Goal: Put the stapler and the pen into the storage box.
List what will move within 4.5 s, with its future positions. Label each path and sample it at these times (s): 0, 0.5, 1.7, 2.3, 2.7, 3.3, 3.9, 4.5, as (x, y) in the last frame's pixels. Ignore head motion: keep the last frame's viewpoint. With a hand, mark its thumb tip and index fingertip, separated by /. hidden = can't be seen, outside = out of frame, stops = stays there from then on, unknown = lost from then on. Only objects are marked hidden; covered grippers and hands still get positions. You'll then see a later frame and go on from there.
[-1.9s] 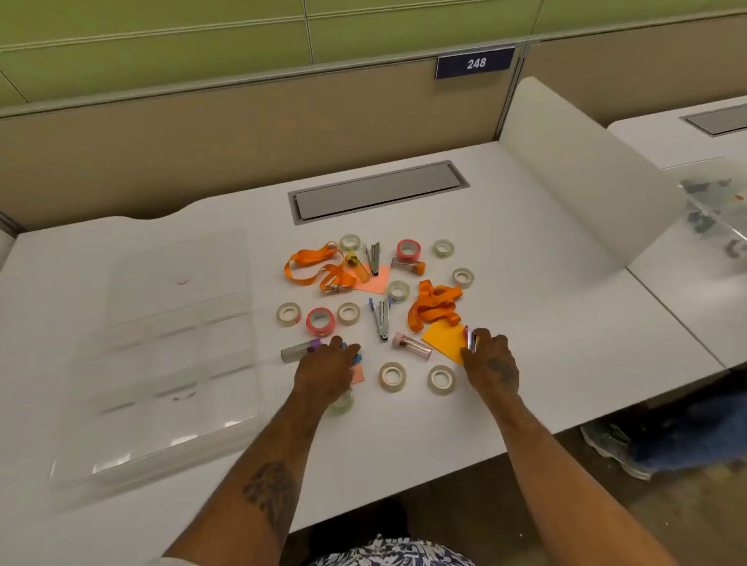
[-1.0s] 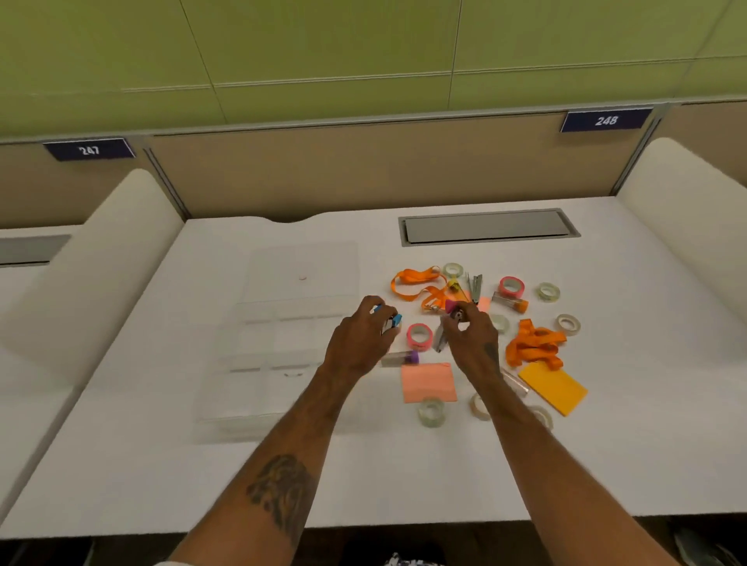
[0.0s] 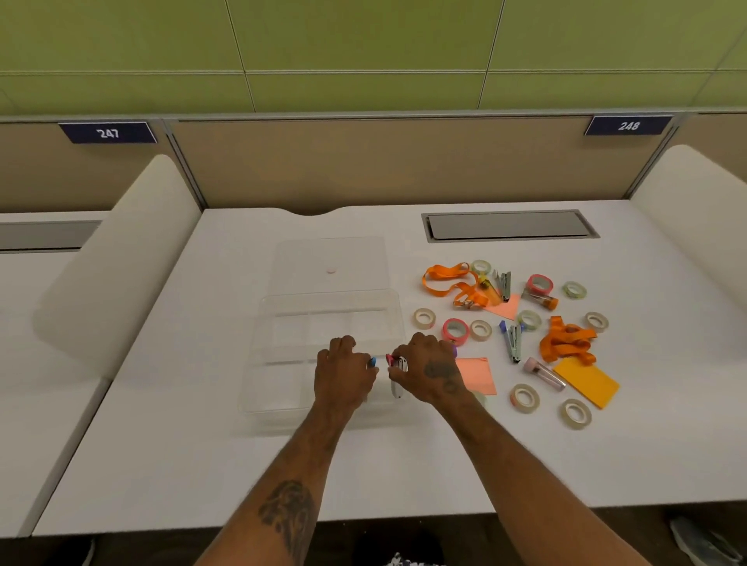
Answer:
small stapler with light blue tip: (372, 364) (360, 373) stops
small grey-green stapler: (504, 285) (504, 285) (504, 285) (504, 285) (504, 285) (508, 270) (513, 254) (419, 287)
small stapler with dark blue tip: (512, 340) (512, 340) (512, 340) (512, 340) (506, 324) (548, 285) (549, 278) (460, 296)
left hand: (373, 360)/(365, 354) (358, 346)/(342, 315) (471, 324)/(451, 286) (490, 310)/(474, 277) (504, 292)/(487, 268) (516, 283)/(503, 270) (514, 257)/(507, 249) (429, 275)/(421, 263)
right hand: (388, 364)/(396, 352) (392, 342)/(401, 321) (499, 334)/(513, 313) (507, 337)/(526, 327) (513, 333)/(522, 333) (551, 285)/(557, 282) (547, 274)/(557, 260) (463, 286)/(464, 275)

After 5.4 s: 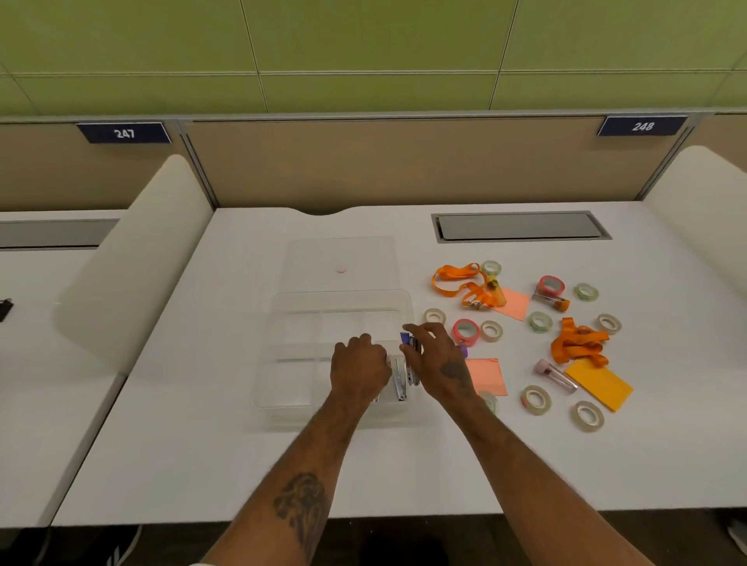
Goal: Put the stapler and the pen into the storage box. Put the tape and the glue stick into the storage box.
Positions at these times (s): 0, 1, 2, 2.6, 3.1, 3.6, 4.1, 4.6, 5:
small stapler with dark blue tip: (410, 354) (395, 372) stops
red tape roll: (465, 331) (465, 331) (465, 331) (465, 331) (465, 331) (467, 332) (471, 333) (443, 308) (388, 316)
red tape roll: (550, 286) (550, 286) (550, 286) (550, 286) (550, 286) (544, 279) (546, 275) (495, 276) (438, 289)
left hand: (385, 356)/(378, 356) (380, 354)/(361, 310) (463, 330)/(448, 290) (500, 313)/(472, 287) (483, 323)/(461, 300) (491, 330)/(462, 313) (485, 336)/(468, 317) (455, 306)/(439, 289) (397, 314)/(386, 294)
right hand: (405, 344)/(407, 326) (397, 342)/(415, 308) (499, 324)/(512, 295) (531, 305)/(542, 283) (545, 287)/(552, 272) (546, 280)/(551, 272) (546, 279)/(555, 261) (498, 278)/(502, 260) (436, 295)/(439, 271)

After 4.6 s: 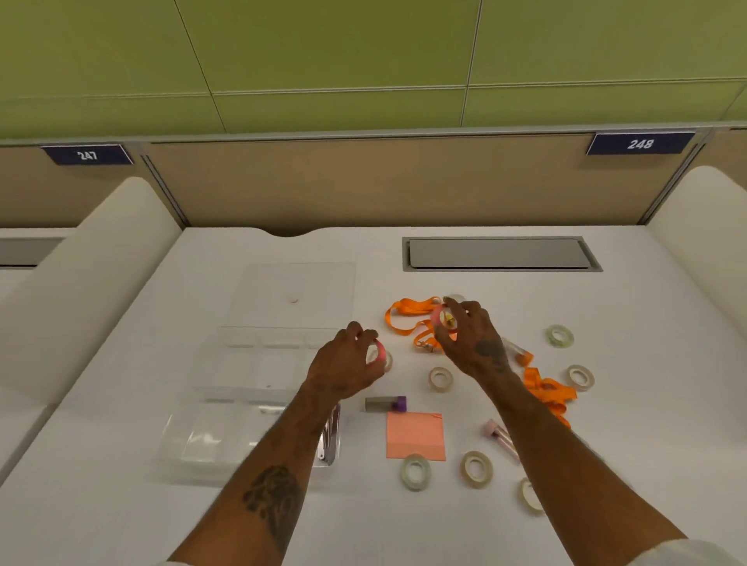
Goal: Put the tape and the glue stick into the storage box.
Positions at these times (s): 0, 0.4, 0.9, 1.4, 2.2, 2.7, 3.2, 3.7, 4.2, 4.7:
red tape roll: (377, 355) (314, 362) (318, 369) (312, 373) stops
red tape roll: (444, 319) (373, 333) (346, 341) (330, 343) (327, 357) stops
clear tube with purple cap: (386, 404) (386, 404) (386, 404) (386, 404) (386, 404) (386, 404) (386, 404) (398, 399) (409, 394) (351, 369)
clear tube with pink cap: (501, 436) (501, 436) (501, 436) (501, 436) (501, 436) (501, 436) (501, 436) (496, 411) (509, 398) (421, 376)
left hand: (383, 357)/(372, 334) (315, 364)/(311, 339) (319, 377)/(313, 347) (290, 363)/(286, 324) (294, 371)/(296, 322) (367, 391)/(367, 343) (413, 416)/(409, 365) (407, 414)/(409, 382) (404, 397)/(415, 383) (349, 375)/(352, 360)
right hand: (438, 324)/(448, 302) (362, 343)/(370, 315) (327, 348)/(342, 316) (314, 350)/(326, 313) (334, 351)/(365, 315) (417, 396)/(448, 364) (492, 441)/(498, 421) (498, 429)/(502, 397) (507, 411)/(510, 388) (415, 385)/(418, 361)

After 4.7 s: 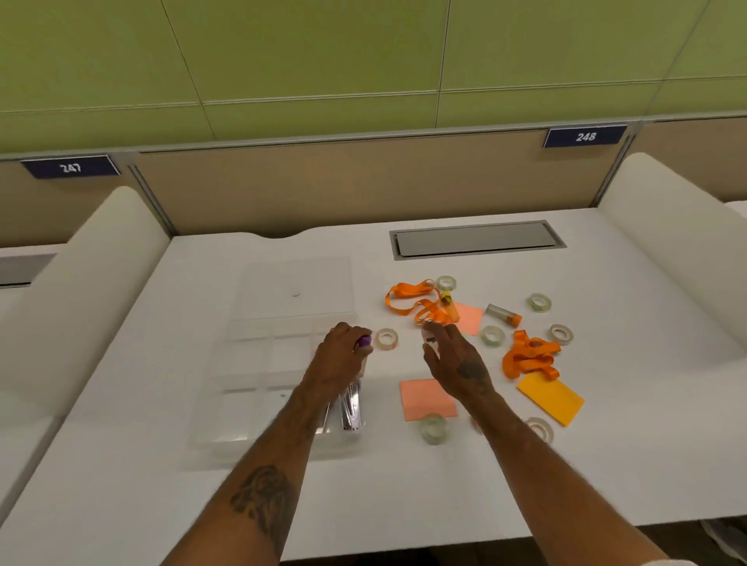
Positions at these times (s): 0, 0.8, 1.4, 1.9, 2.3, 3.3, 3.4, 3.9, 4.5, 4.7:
clear tube with purple cap: (364, 344) (278, 400) (273, 407) stops
clear tube with pink cap: (431, 340) (300, 380) (292, 395) (285, 409) stops
clear tube with orange cap: (503, 314) (503, 314) (503, 314) (503, 314) (503, 314) (503, 314) (503, 314) (503, 314) (511, 295) (518, 298)
left hand: (368, 344)/(368, 332) (271, 407)/(269, 392) (254, 398)/(249, 372) (257, 396)/(247, 356) (286, 386)/(281, 340) (438, 330)/(422, 295) (444, 328)/(428, 294) (458, 317)/(441, 289) (462, 304)/(444, 290) (464, 302)/(443, 292)
right hand: (428, 346)/(427, 326) (289, 396)/(294, 375) (274, 406)/(288, 388) (297, 393)/(317, 353) (335, 384)/(363, 342) (478, 332)/(490, 311) (485, 328)/(496, 308) (514, 325)/(510, 304) (512, 307)/(517, 296) (518, 308)/(521, 297)

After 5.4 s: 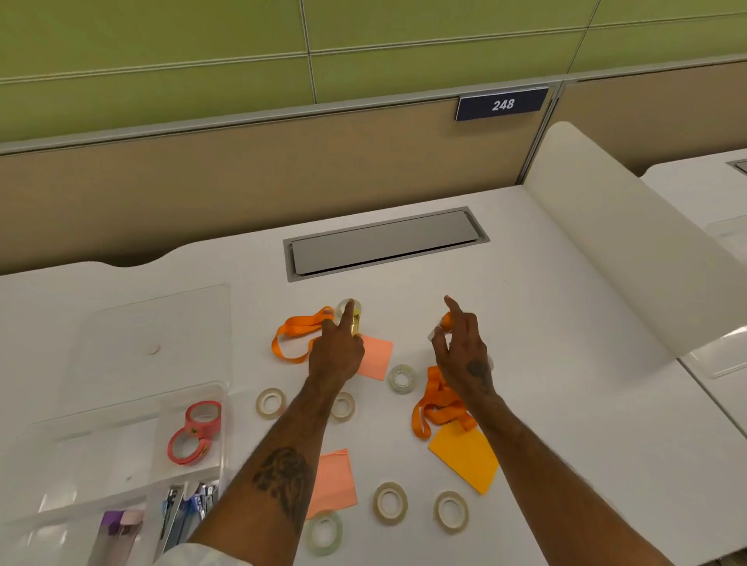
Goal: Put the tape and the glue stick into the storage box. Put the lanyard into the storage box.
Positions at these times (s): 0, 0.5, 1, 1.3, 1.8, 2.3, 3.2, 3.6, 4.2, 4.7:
yellow tube with yellow cap: (354, 320) (300, 331) (158, 409) (95, 487) (96, 535) (112, 539) stops
clear tube with orange cap: (442, 326) (403, 342) (267, 397) (183, 456) (120, 499) (120, 531) (130, 558) stops
left hand: (355, 334)/(349, 300) (316, 346)/(294, 325) (165, 425)/(142, 402) (93, 518)/(72, 488) outside/(68, 544) (54, 540)/(37, 491) (57, 552)/(53, 464) (202, 489)/(185, 418) (407, 423)/(392, 387) (428, 414)/(419, 399)
right hand: (439, 329)/(449, 301) (398, 347)/(401, 324) (259, 405)/(266, 381) (169, 463)/(177, 437) (96, 525)/(113, 493) (87, 550)/(115, 513) (125, 525)/(169, 437) (259, 477)/(297, 412) (455, 421)/(466, 387) (472, 406)/(466, 376)

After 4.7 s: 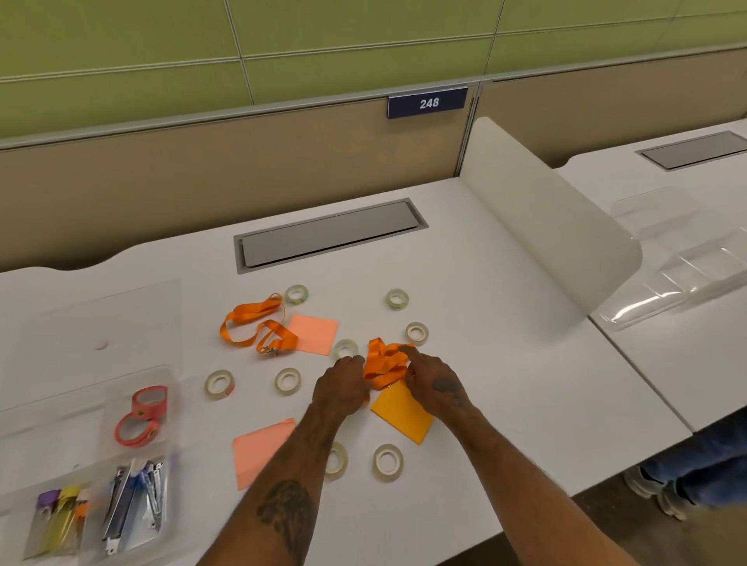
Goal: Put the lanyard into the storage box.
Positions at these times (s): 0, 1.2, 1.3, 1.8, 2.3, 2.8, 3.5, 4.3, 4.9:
orange lanyard: (385, 363) (292, 260) (269, 266) (101, 379) outside outside (25, 448) (23, 449) (19, 453)
left hand: (368, 380)/(362, 368) (236, 189)/(248, 191) (195, 193)/(204, 196) (67, 337)/(47, 323) outside outside (30, 442)/(14, 400) outside/(12, 404) (47, 408)/(41, 363)
right hand: (406, 368)/(401, 343) (331, 319)/(329, 324) (327, 319)/(317, 319) (149, 345)/(138, 341) outside (5, 374)/(9, 364) (36, 409)/(54, 399) (39, 467)/(68, 423) (129, 397)/(167, 347)

